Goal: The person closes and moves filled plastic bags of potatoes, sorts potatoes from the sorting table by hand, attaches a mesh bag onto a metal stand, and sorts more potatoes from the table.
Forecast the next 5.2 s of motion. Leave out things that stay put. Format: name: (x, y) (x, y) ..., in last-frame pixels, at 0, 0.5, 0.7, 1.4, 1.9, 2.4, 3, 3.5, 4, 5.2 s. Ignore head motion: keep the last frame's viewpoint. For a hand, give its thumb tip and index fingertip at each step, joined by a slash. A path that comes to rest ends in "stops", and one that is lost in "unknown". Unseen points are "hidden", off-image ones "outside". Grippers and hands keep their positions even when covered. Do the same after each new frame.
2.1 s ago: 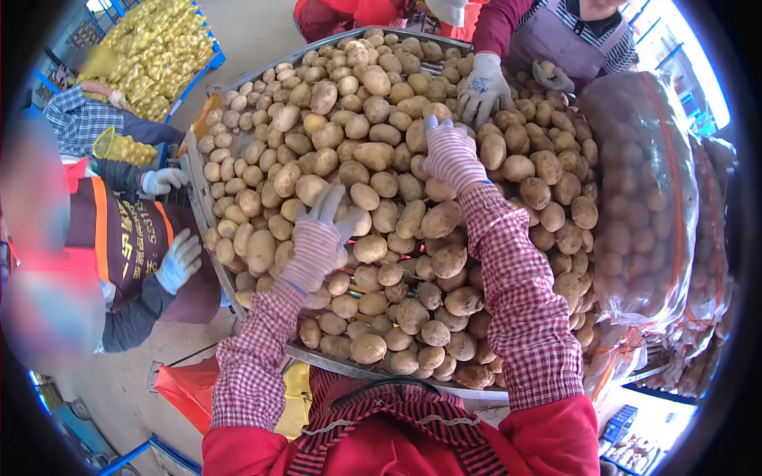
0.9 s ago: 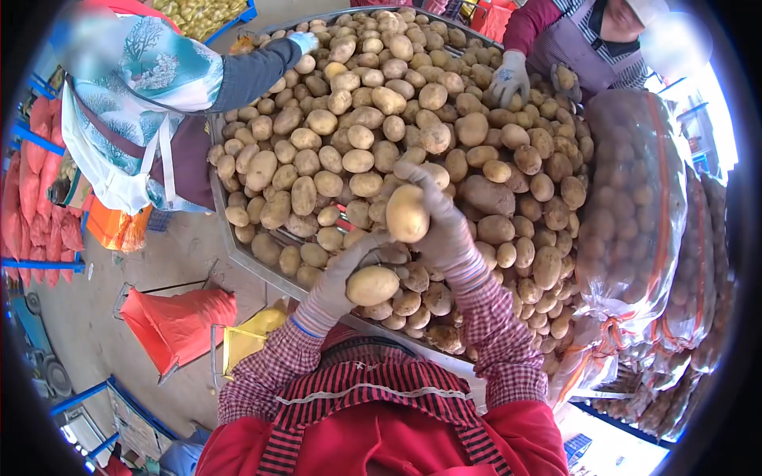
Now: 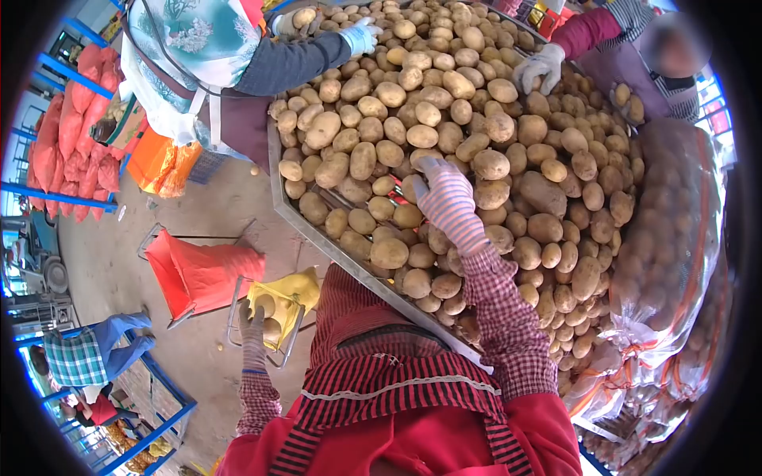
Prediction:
oblong yellow-brown potato: (355, 245) (345, 238) (342, 235) (368, 273) (317, 326) (279, 333) hidden hidden hidden hidden
round tan potato: hidden hidden hidden (367, 202) (304, 288) hidden hidden hidden hidden hidden
left hand: (260, 307)/(248, 298) (314, 226)/(328, 211) (326, 218)/(343, 206) (355, 236)/(380, 228) (283, 293)/(314, 276) (249, 328)/(266, 311) (360, 300)/(337, 269) (367, 184)/(353, 149) (359, 148)/(351, 113) (340, 148)/(352, 143)
right hand: (413, 177)/(416, 166) (348, 191)/(358, 162) (397, 176)/(407, 158) (361, 200)/(361, 187) (334, 250)/(340, 258) (429, 234)/(430, 216) (427, 281)/(438, 240) (411, 158)/(424, 116) (414, 86)/(421, 61) (377, 104)/(381, 96)

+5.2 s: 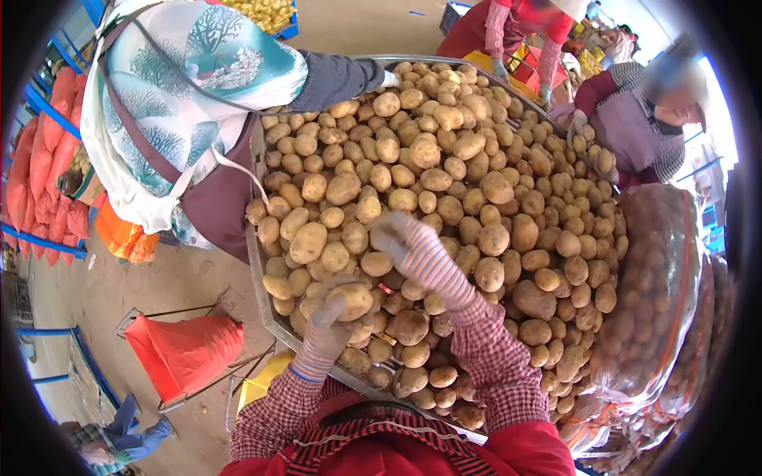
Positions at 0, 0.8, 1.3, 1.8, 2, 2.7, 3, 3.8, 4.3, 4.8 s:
oval yellow-brown potato: (349, 301) (308, 375) hidden hidden hidden hidden hidden hidden hidden hidden
large pale potato: (308, 242) (346, 257) (379, 270) (416, 372) (417, 383) (380, 384) (390, 400) hidden hidden hidden
pale tan potato: hidden hidden hidden hidden hidden hidden hidden (423, 365) (338, 381) (368, 363)
left hand: (340, 298)/(348, 278) (317, 373)/(308, 358) (267, 411)/(260, 406) (404, 423)/(383, 403) (436, 425)/(391, 389) (390, 408)/(389, 393) (399, 415)/(374, 381) (391, 416)/(365, 397) (353, 396)/(341, 375) (322, 380)/(328, 360)
right hand: (376, 240)/(377, 224) (308, 264)/(290, 240) (391, 282)/(368, 251) (431, 347)/(418, 359) (437, 352)/(424, 357) (390, 379)/(393, 377) (386, 414)/(387, 410) (378, 373)/(376, 349) (372, 385)/(365, 361) (379, 374)/(372, 341)

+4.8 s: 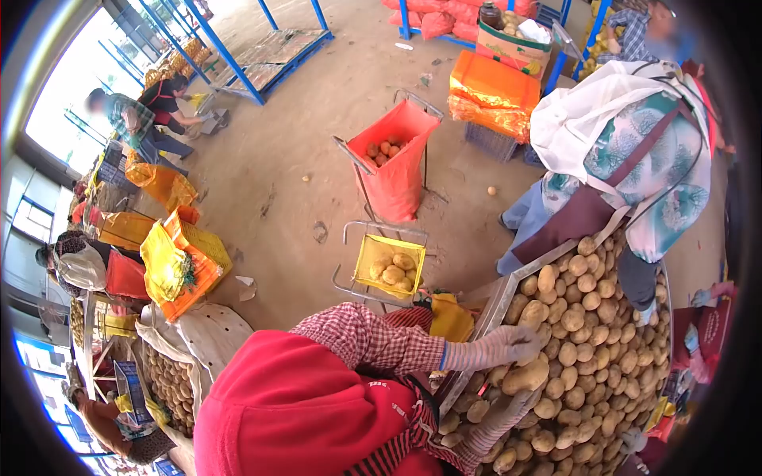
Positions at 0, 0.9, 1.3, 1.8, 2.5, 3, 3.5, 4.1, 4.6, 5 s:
metal stand with yellow mesh bag: (389, 267) (389, 267) (389, 267) (392, 269) (381, 277) (376, 283) (376, 283) (387, 274) (389, 274) (394, 269)
pale tan potato: (525, 376) (466, 368) (395, 268) hidden hidden hidden hidden hidden hidden hidden
left hand: (535, 350)/(536, 348) (452, 384)/(489, 355) (408, 269)/(405, 258) (360, 291)/(360, 287) (306, 329)/(308, 324) (241, 367)/(243, 362) (252, 367)/(255, 362) (324, 372)/(329, 362) (305, 378)/(311, 373) (343, 389)/(346, 383)
right hand: (528, 389)/(538, 373) (516, 363)/(506, 368) (543, 409)/(534, 405) (511, 386)/(519, 384) (458, 385)/(471, 376) (326, 367)/(332, 353) (451, 404)/(466, 397) (449, 453)/(467, 447) (485, 444)/(495, 442) (528, 414)/(533, 413)

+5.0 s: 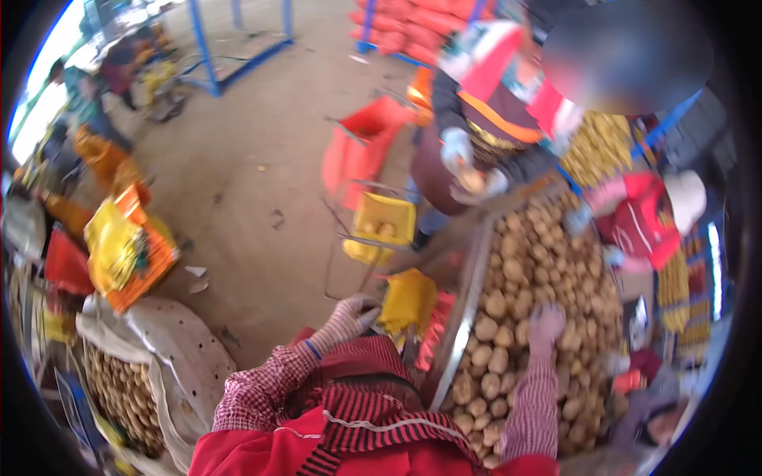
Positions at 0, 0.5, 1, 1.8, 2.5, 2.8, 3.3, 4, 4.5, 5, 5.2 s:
oval tan potato: hidden hidden (515, 249) (340, 184) (339, 168) (344, 164) (354, 157) (368, 147) (371, 176) (378, 206) hidden
left hand: (378, 314)/(378, 309) (464, 339)/(470, 331) (478, 266)/(477, 259) (337, 192)/(343, 179) (343, 157)/(358, 167) (376, 169)/(386, 175) (376, 159)/(385, 141) (371, 151)/(378, 143) (384, 182)/(382, 161) (384, 203)/(381, 196) (388, 214)/(385, 209)
right hand: (539, 308)/(542, 308) (522, 280)/(529, 271) (507, 249)/(515, 238) (340, 158)/(333, 169) (355, 156)/(363, 151) (377, 156)/(375, 156) (381, 158)/(373, 154) (397, 146)/(397, 140) (379, 173)/(377, 171) (442, 206)/(440, 207) (469, 229)/(464, 228)

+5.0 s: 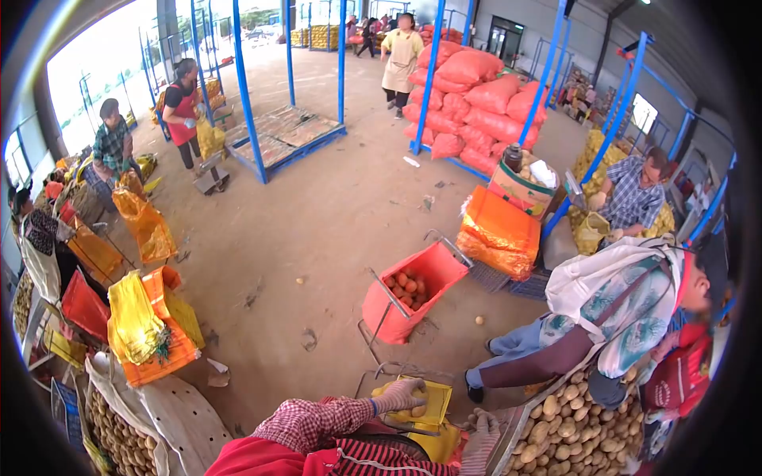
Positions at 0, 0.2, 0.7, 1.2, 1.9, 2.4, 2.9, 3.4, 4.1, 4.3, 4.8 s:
long brown potato: hidden hidden (536, 433) (536, 433) (537, 433) (538, 433) (449, 413) hidden hidden hidden hidden
left hand: (424, 403)/(422, 390) (425, 408)/(423, 399) (435, 404)/(437, 400) (500, 438)/(504, 433) (532, 440)/(544, 437) (552, 417)/(551, 425) (461, 406)/(458, 404) (467, 422)/(468, 417) (530, 453)/(540, 448) (534, 474)/(548, 466) (551, 474)/(565, 468)
right hand: (483, 416)/(480, 415) (502, 443)/(498, 440) outside (564, 457)/(572, 448) (564, 444)/(571, 437) (550, 444)/(569, 426) (561, 439)/(566, 431) (593, 415)/(601, 405) (593, 427)/(595, 417) (597, 449)/(603, 440) outside/(575, 470)

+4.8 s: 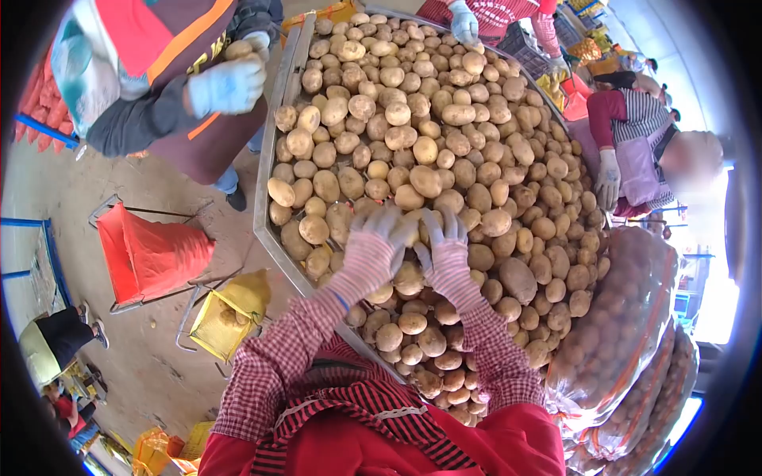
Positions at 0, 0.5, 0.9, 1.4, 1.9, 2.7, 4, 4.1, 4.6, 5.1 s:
pale oval potato: hidden (369, 207) (375, 189) (352, 239) (354, 291) (220, 331) hidden hidden hidden hidden
oblong tan potato: hidden hidden hidden (448, 104) (353, 244) hidden hidden hidden hidden hidden
left hand: (398, 250)/(407, 226) (352, 231)/(351, 206) (360, 204)/(365, 191) (369, 240)/(358, 210) (361, 259)/(370, 238) (208, 339)/(229, 336) (393, 356)/(406, 338) (392, 343)/(404, 330) (380, 319)/(388, 296) (360, 323)/(361, 298)
right hand: (422, 245)/(431, 210) (393, 126)/(403, 104) (403, 141)/(399, 121) (443, 121)/(458, 100) (348, 233)/(347, 226) (357, 253)/(352, 256) (493, 231)/(511, 223) (491, 231)/(505, 220) (407, 214)/(417, 189) (388, 234)/(381, 226)

